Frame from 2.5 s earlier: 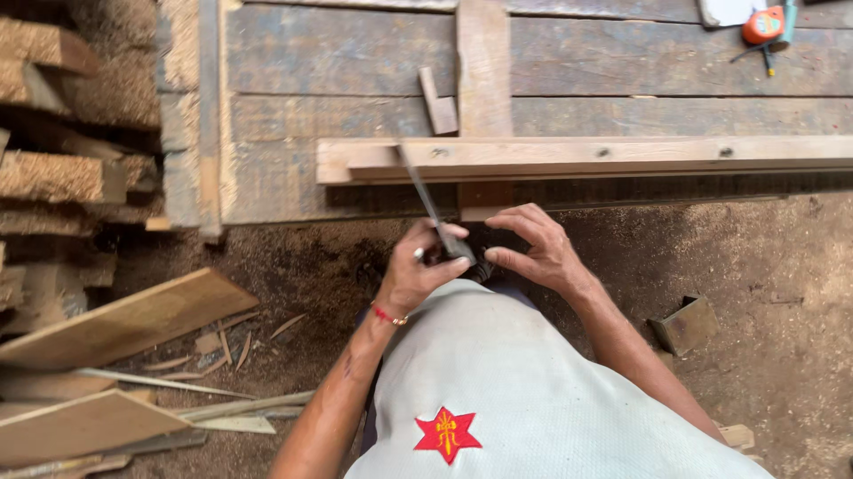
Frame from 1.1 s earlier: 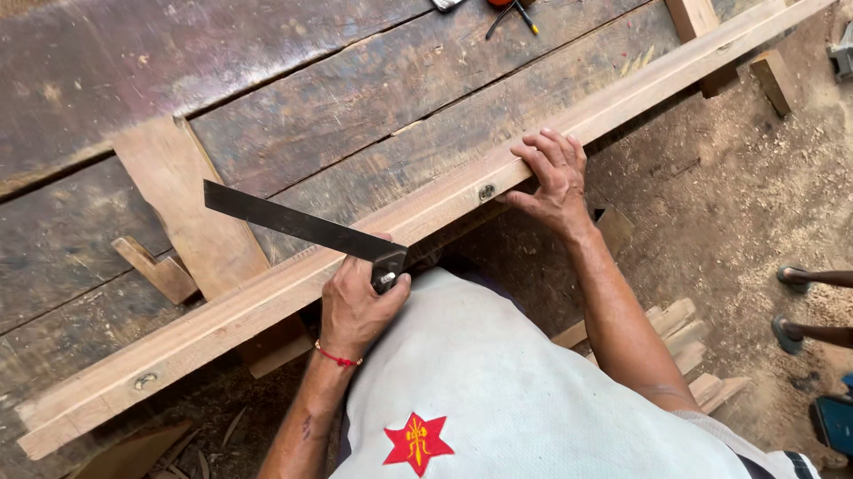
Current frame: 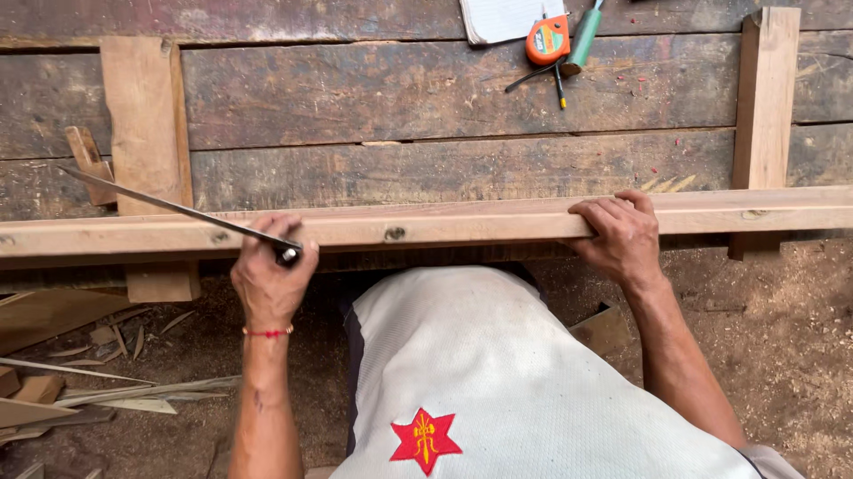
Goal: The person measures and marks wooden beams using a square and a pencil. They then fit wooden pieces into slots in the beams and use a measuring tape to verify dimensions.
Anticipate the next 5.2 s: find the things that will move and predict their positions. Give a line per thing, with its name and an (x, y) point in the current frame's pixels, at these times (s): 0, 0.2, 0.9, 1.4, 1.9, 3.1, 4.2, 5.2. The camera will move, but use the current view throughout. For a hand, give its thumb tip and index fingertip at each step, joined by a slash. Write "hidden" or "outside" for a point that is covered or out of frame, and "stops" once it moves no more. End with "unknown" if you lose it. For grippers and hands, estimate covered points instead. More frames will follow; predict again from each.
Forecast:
steel try square: (200, 217) (200, 189) (219, 146) (231, 105) (327, 176) (353, 144) (360, 143) (360, 144)
long wooden beam with dark knots: (433, 229) (433, 209) (432, 192) (423, 196) (423, 196) (403, 190) stops
long smooth wooden beam: (426, 209) (426, 209) (412, 247) (411, 219) (383, 227) (401, 215) stops
left hand: (311, 241)/(292, 219) (301, 218)/(285, 200) (309, 190)/(291, 180) (301, 191)/(293, 172) (403, 246)/(404, 207) (373, 232)/(357, 194) (376, 226)/(356, 184) (378, 224)/(356, 182)
right hand: (569, 230)/(572, 210) (563, 213)/(571, 191) (516, 272)/(521, 238) (547, 229)/(556, 205) (401, 261)/(401, 240) (530, 202)/(535, 198) (522, 201)/(524, 200) (534, 202)/(536, 200)

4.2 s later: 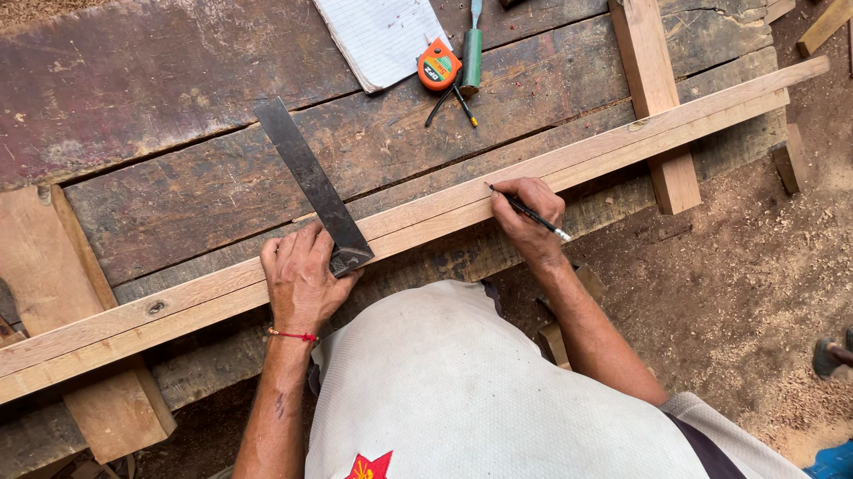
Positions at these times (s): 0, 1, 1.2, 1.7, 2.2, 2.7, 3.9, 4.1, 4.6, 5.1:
steel try square: (320, 193) (321, 193) (320, 192) (322, 193) (319, 192) (318, 192) (322, 194) (323, 189) (340, 198) (385, 225)
black pencil with white tip: (529, 213) (542, 211) (545, 209) (531, 216) (538, 232) (543, 235) (595, 204) (579, 191) (448, 258) (462, 232)
left hand: (367, 268)/(332, 234) (368, 264)/(330, 232) (366, 264)/(330, 233) (366, 265)/(331, 234) (366, 263)/(329, 232) (365, 262)/(329, 231) (364, 260)/(330, 230) (364, 260)/(330, 225) (370, 268)/(340, 229) (378, 276)/(367, 254)
right hand: (498, 192)/(499, 189) (509, 188)/(510, 186) (511, 187)/(513, 185) (504, 187)/(505, 186) (508, 212)/(506, 211) (511, 213)/(511, 214) (562, 170)/(559, 170) (564, 153)/(557, 147) (414, 244)/(415, 215) (431, 222)/(433, 199)

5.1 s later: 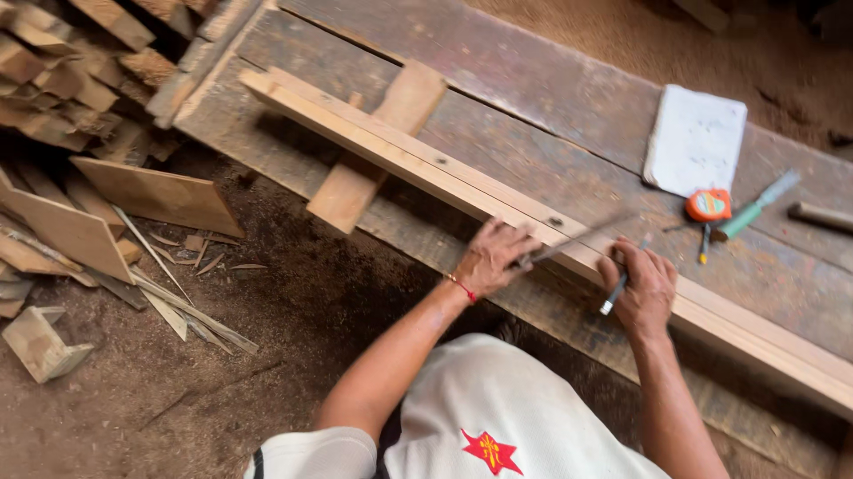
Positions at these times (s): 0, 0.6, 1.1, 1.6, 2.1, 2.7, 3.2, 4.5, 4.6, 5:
steel try square: (566, 242) (311, 317) (309, 340) (309, 345) (274, 319) (422, 228) (597, 159) (549, 165) stops
black pencil with white tip: (616, 290) (613, 283) (583, 297) (558, 364) (563, 348) (421, 309) (585, 206) (554, 200) stops
long smooth wooden beam: (566, 253) (575, 258) (569, 253) (564, 293) (554, 293) (519, 294) stops
small wooden marking gauge: (355, 101) (355, 101) (355, 101) (355, 101) (355, 101) (355, 101) (355, 101) (355, 101) (355, 101) (352, 119)
left hand: (524, 269)/(536, 247) (330, 343)/(335, 336) (333, 356)/(337, 348) (340, 357)/(338, 350) (321, 347)/(317, 328) (395, 305)/(395, 264) (443, 277)/(448, 264) (442, 243)/(446, 231) (414, 223)/(415, 210) (338, 137)/(337, 123)
right hand: (604, 262)/(618, 252) (624, 266)/(627, 262) (584, 274)/(614, 257) (560, 338)/(586, 313) (565, 329)/(579, 313) (412, 304)/(420, 265) (578, 222)/(582, 201) (570, 234)/(575, 204) (562, 236)/(574, 207) (512, 239)/(520, 224)

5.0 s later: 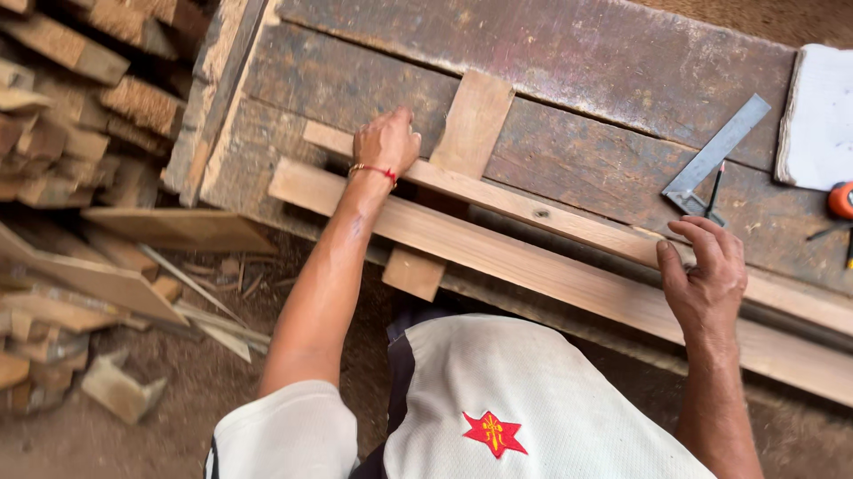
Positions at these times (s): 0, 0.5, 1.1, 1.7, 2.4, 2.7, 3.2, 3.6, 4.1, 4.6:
long wooden beam with dark knots: (693, 262) (693, 262) (693, 262) (693, 262) (623, 269) (628, 288) (592, 273) (583, 287) (632, 273) (788, 344)
small wooden marking gauge: (408, 128) (419, 129) (440, 294) (455, 363) (401, 213) (396, 177) (404, 169) (395, 171) (386, 258) (483, 436)
left hand: (417, 137)/(410, 119) (421, 84)/(419, 65) (435, 267)/(459, 244) (442, 259)/(443, 227) (371, 178)/(385, 157) (373, 194)/(408, 174) (367, 188)/(406, 168) (352, 186)/(393, 169) (372, 176)/(409, 162) (374, 199)/(404, 165)
right hand: (663, 245)/(674, 227) (489, 294)/(501, 277) (443, 291)/(434, 277) (457, 358)/(468, 352) (396, 219)/(419, 229) (386, 187)/(403, 205) (392, 175)/(391, 199) (388, 176)/(389, 201) (381, 261)/(396, 271) (489, 438)/(488, 440)

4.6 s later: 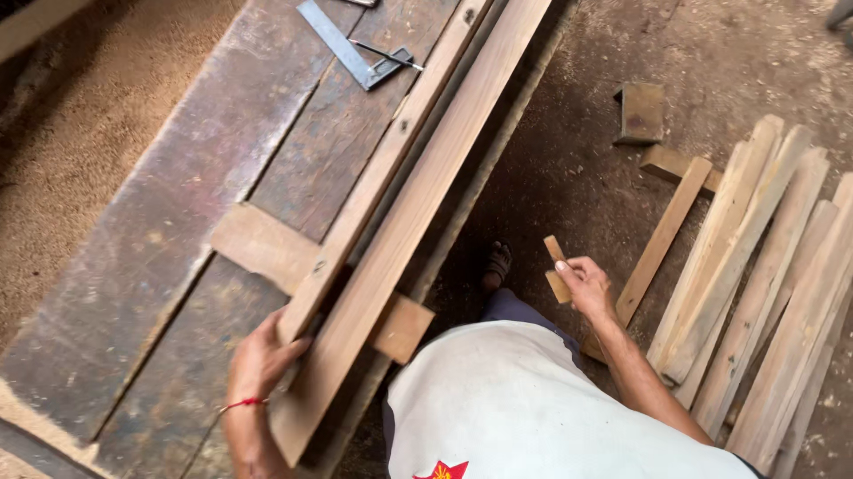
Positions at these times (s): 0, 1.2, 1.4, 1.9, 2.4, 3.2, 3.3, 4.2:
long wooden beam with dark knots: (472, 20) (448, 84) (444, 74) (449, 79) (446, 87) (442, 49) stops
small wooden marking gauge: (557, 270) (462, 51) (459, 31) (473, 29) (524, 79) (616, 69) (601, 63) outside
left hand: (307, 343)/(283, 310) (448, 101)/(439, 89) (446, 95)/(441, 88) (446, 106)/(439, 97) (443, 103)/(425, 97) (470, 32)/(447, 25) (481, 20)/(459, 15) (509, 2)/outside
right hand: (559, 264)/(563, 267) (464, 55)/(483, 55) (464, 37)/(483, 36) (470, 40)/(490, 40) (528, 65)/(530, 72) (620, 65)/(619, 67) (608, 62)/(608, 61) outside

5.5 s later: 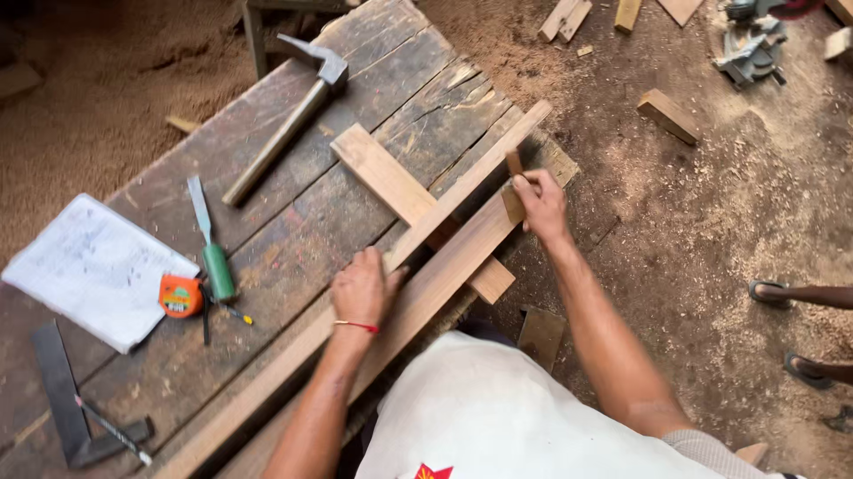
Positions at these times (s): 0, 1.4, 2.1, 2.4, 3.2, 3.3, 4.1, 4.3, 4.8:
long wooden beam with dark knots: (287, 362) (286, 391) (372, 302) (372, 298) (293, 452) outside (235, 457) (236, 475) (249, 473)
small wooden marking gauge: (514, 186) (512, 183) (541, 181) (557, 165) (482, 158) (487, 174) (277, 410) (247, 448) (268, 470)
left hand: (412, 268)/(382, 252) (486, 235)/(446, 229) (510, 218)/(473, 217) (512, 214)/(470, 214) (501, 201)/(466, 205) (502, 216)/(468, 205) outside outside outside
right hand: (516, 181)/(519, 184) (522, 173)/(498, 173) (541, 167)/(523, 172) (550, 157)/(533, 161) (490, 158)/(471, 148) (499, 171)/(478, 159) (293, 414)/(269, 398) (255, 445)/(231, 442) (273, 458)/(248, 464)

